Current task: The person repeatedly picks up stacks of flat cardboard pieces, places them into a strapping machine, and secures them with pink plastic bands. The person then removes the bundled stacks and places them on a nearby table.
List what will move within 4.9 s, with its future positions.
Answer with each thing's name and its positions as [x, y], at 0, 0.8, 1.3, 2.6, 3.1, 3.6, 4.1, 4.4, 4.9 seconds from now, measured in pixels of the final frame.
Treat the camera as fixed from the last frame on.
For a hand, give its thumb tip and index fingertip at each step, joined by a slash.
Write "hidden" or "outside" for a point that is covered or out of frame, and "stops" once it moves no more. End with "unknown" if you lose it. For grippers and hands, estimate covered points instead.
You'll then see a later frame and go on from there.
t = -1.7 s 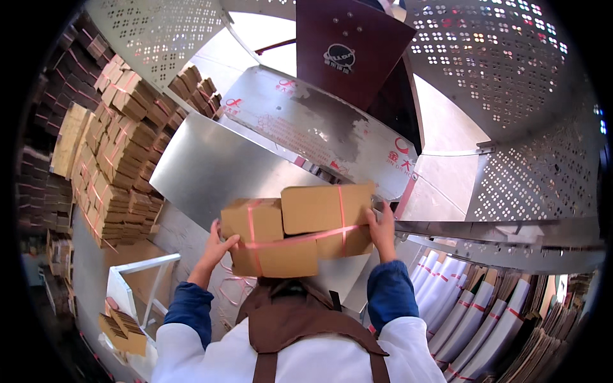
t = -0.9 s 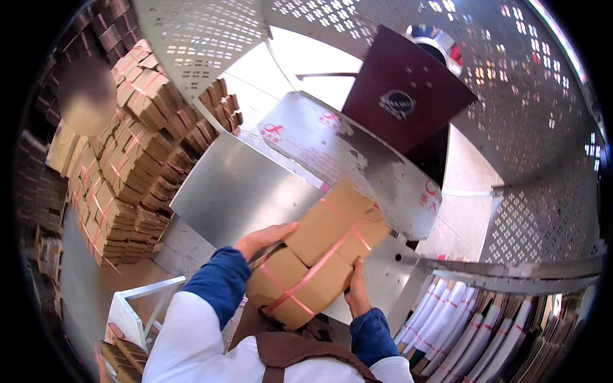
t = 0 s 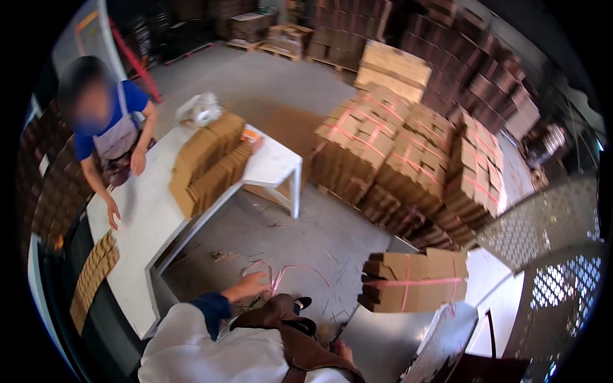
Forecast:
stack of flat brown cardboard pieces: [209, 163] [199, 147] [184, 148] outside outside outside outside outside outside
left hand: [273, 286]/[269, 275] [205, 202]/[188, 191] [202, 198]/[178, 183] [359, 369]/[360, 362] [363, 377]/[367, 368] [356, 367]/[388, 363] outside/[395, 381] outside outside
right hand: [340, 341]/[339, 341] [264, 127]/[273, 123] [227, 151]/[228, 148] outside outside outside outside outside outside

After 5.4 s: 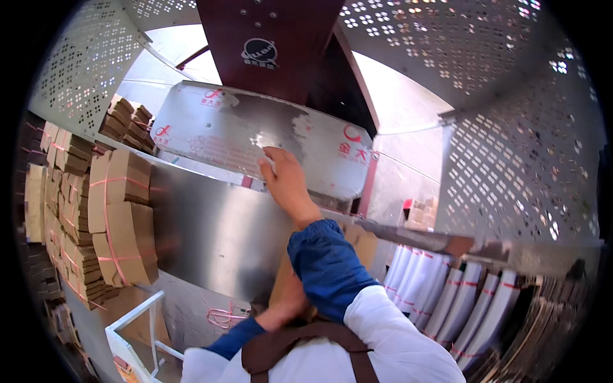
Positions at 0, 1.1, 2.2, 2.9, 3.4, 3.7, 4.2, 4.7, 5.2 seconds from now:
stack of flat brown cardboard pieces: [321, 259] [312, 251] [285, 241] [327, 233] [332, 216] [336, 210] [338, 204] [342, 199] [342, 199]
left hand: [325, 283]/[321, 261] [317, 289]/[325, 273] [259, 267]/[246, 232] [301, 251]/[291, 218] [307, 234]/[295, 201] [308, 230]/[297, 196] [309, 228]/[298, 198] [314, 224]/[305, 195] [314, 223]/[306, 194]
right hand: [266, 166]/[271, 152] [310, 191]/[312, 178] [323, 251]/[328, 240] [336, 266]/[346, 262] [338, 249]/[344, 250] [337, 247]/[349, 242] [340, 244]/[350, 246] stops

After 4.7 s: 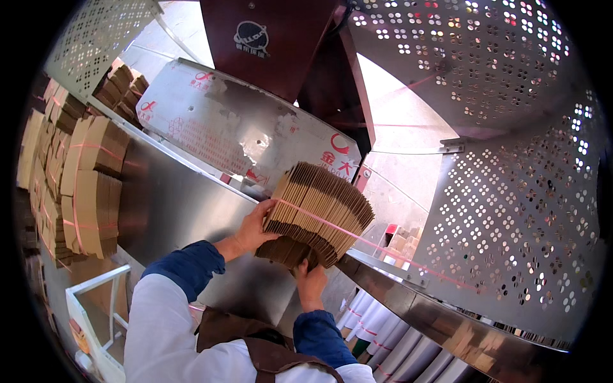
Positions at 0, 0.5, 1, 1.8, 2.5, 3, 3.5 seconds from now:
stack of flat brown cardboard pieces: [316, 214] [316, 214] [314, 214] [314, 215] [253, 304] [245, 304] [243, 280]
left hand: [279, 235]/[274, 202] [279, 234]/[276, 200] [280, 233]/[276, 199] [279, 232]/[275, 198] [228, 305]/[219, 249] [225, 293]/[223, 255] [216, 303]/[208, 259]
right hand: [303, 261]/[314, 262] [304, 259]/[312, 266] [305, 258]/[313, 260] [304, 260]/[320, 255] [277, 327]/[316, 284] [275, 285]/[278, 267] [277, 291]/[289, 270]

